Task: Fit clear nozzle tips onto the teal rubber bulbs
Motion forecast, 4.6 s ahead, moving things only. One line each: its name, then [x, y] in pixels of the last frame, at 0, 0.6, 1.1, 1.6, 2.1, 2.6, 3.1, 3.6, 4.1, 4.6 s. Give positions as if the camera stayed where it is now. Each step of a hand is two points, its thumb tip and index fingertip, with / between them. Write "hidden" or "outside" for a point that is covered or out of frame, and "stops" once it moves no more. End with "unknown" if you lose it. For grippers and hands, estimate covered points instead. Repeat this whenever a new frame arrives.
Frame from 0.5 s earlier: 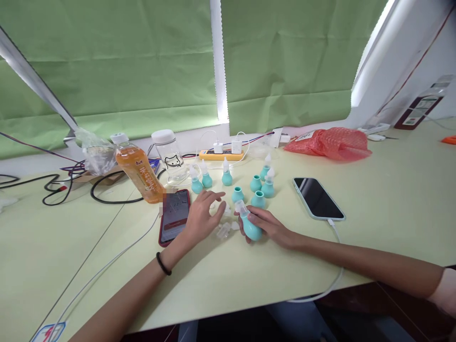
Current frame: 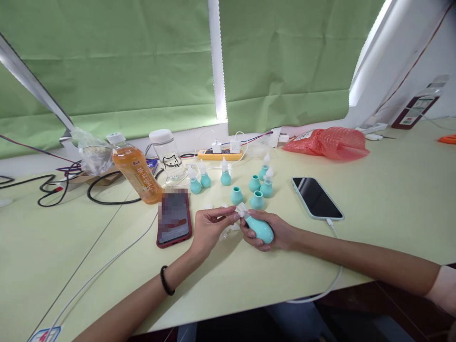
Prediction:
teal rubber bulb: [261, 231] [258, 235] [259, 235] [265, 225] [260, 239] [255, 236] [258, 261] [252, 222] [244, 210] [243, 207]
clear plastic nozzle: [242, 211] [242, 216] [241, 216] [248, 206] [246, 224] [238, 230] [229, 230] [219, 209] hidden hidden
left hand: [239, 217]/[237, 209] [236, 221]/[243, 221] [237, 220]/[241, 223] [231, 207]/[232, 212] [213, 205]/[220, 205] [246, 229]/[237, 237] [240, 216]/[226, 239] [221, 209]/[223, 204] [211, 196]/[214, 186] [193, 173]/[191, 168]
right hand: [248, 211]/[246, 224] [246, 209]/[244, 230] [245, 212]/[244, 230] [252, 206]/[249, 221] [244, 236]/[249, 238] [242, 245]/[248, 246] [246, 264]/[250, 265] [243, 227]/[247, 218] [246, 217]/[243, 212] [248, 214]/[242, 208]

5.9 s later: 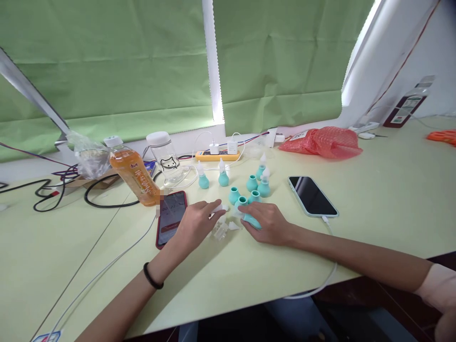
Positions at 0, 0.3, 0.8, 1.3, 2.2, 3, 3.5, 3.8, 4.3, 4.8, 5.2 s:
teal rubber bulb: [252, 221] [253, 222] [252, 224] [251, 227] [254, 223] [252, 237] [254, 245] [257, 243] [246, 218] stops
clear plastic nozzle: [239, 214] [237, 216] [235, 221] [235, 224] [236, 218] [234, 235] [233, 243] [223, 219] [218, 208] hidden hidden
left hand: [224, 212]/[223, 204] [225, 214]/[230, 205] [235, 220]/[240, 218] [234, 223]/[238, 225] [221, 211]/[225, 212] [236, 224]/[226, 242] [241, 232]/[228, 246] [225, 207]/[220, 229] [220, 211]/[219, 201] [231, 216]/[219, 185] [206, 174]/[209, 166]
right hand: [245, 220]/[239, 212] [244, 224]/[238, 213] [243, 224]/[239, 217] [244, 225]/[239, 220] [243, 226]/[245, 217] [240, 248]/[242, 235] [243, 257]/[244, 243] [246, 252]/[245, 240] [242, 217]/[243, 214] [243, 217]/[246, 215] [245, 222]/[245, 214]

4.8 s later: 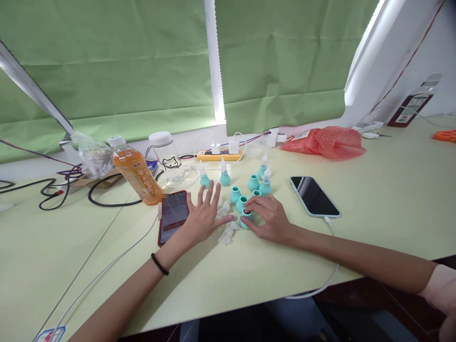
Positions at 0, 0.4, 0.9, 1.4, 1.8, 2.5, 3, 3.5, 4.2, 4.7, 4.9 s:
teal rubber bulb: [204, 181] [208, 183] [254, 231] [259, 224] [259, 230] [257, 233] [261, 229] [259, 233] [257, 234] [258, 230] [260, 226]
clear plastic nozzle: [202, 170] [205, 167] [239, 207] [241, 209] [240, 214] [237, 219] [237, 221] stops
left hand: [233, 215]/[221, 185] [208, 173]/[210, 166] [250, 209]/[248, 197] [232, 199]/[239, 200] [224, 200]/[230, 191] [232, 226]/[240, 217] [231, 226]/[239, 215] [234, 228]/[242, 219] [231, 225]/[238, 226] [229, 224]/[234, 225] [212, 211]/[216, 212]
right hand: [244, 217]/[248, 215] [246, 221]/[246, 213] [250, 247]/[256, 225] [253, 226]/[242, 218] [251, 231]/[240, 222] [253, 239]/[248, 229] [252, 231]/[249, 223] [251, 234]/[247, 227] [248, 233]/[246, 228] [250, 232]/[248, 225] [252, 229]/[251, 221]

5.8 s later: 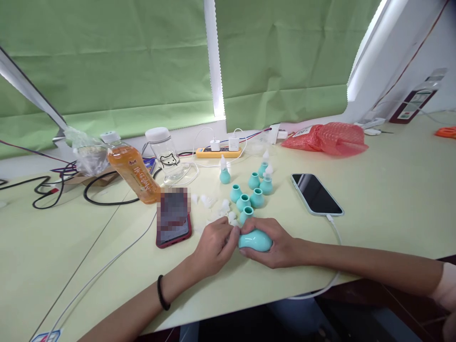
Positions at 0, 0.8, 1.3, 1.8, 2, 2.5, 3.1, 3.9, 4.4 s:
teal rubber bulb: [256, 241] [246, 184] [222, 189] stops
teal rubber bulb: [225, 177] [225, 177] [224, 175] [224, 174] [225, 168] [257, 249] [252, 248] [256, 236] [254, 233]
clear plastic nozzle: [236, 238] [245, 248] [236, 228] [234, 224] [233, 223] hidden hidden hidden hidden
clear plastic nozzle: [224, 165] [224, 165] [224, 165] [222, 164] [223, 176] [224, 234] [234, 240] [239, 229] [238, 226]
left hand: [238, 230]/[228, 249] [252, 257]/[239, 244] [234, 236]/[240, 220] [232, 231]/[235, 222] [233, 230]/[234, 218] [221, 217]/[220, 236] [221, 208]/[216, 205] [235, 234]/[243, 225] [234, 232]/[244, 231]
right hand: [243, 254]/[244, 239] [235, 196]/[228, 182] [219, 188]/[218, 184] [220, 177]/[219, 168] [219, 166]/[219, 159] [251, 250]/[242, 258] [241, 253]/[232, 232] [242, 238]/[248, 220] [243, 234]/[243, 219]

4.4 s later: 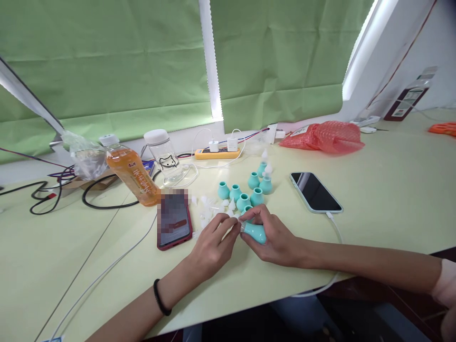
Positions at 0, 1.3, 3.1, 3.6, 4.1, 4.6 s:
teal rubber bulb: [256, 232] [253, 237] hidden [239, 179] stops
teal rubber bulb: [266, 186] [266, 186] [266, 186] [266, 186] [281, 170] [265, 263]
clear plastic nozzle: [239, 225] [232, 234] [228, 226] hidden hidden hidden
clear plastic nozzle: [267, 174] [267, 174] [267, 174] [267, 174] [300, 160] [245, 256]
left hand: [235, 232]/[246, 230] [218, 212]/[224, 206] [235, 231]/[227, 219] [237, 227]/[229, 217] [231, 229]/[232, 226] [242, 232]/[226, 258]
right hand: [245, 234]/[244, 218] [243, 241]/[239, 232] unknown

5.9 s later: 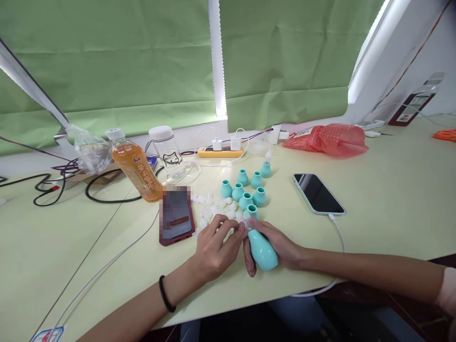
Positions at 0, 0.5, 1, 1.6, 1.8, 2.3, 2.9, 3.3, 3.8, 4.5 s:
teal rubber bulb: [263, 252] [263, 255] [266, 251] [260, 257] [258, 259] [270, 250] [255, 174] [253, 182] [252, 186] [250, 186]
clear plastic nozzle: [247, 226] [248, 226] [253, 227] [242, 251] [249, 256] [239, 231] [241, 220] hidden hidden hidden
left hand: [241, 231]/[246, 231] [241, 226]/[243, 227] [224, 210]/[225, 211] [258, 249]/[240, 265] [257, 246]/[239, 266] [245, 230]/[232, 241] [237, 227]/[241, 207] [238, 230]/[245, 210] [239, 231]/[244, 213] [239, 232]/[243, 214]
right hand: [251, 212]/[251, 260] [250, 217]/[253, 263] [254, 224]/[252, 239] [247, 273]/[255, 278] [250, 271]/[259, 280] [261, 261]/[266, 262] [250, 174]/[249, 171] [253, 184]/[250, 178] [254, 187]/[250, 183] [252, 184]/[243, 175]

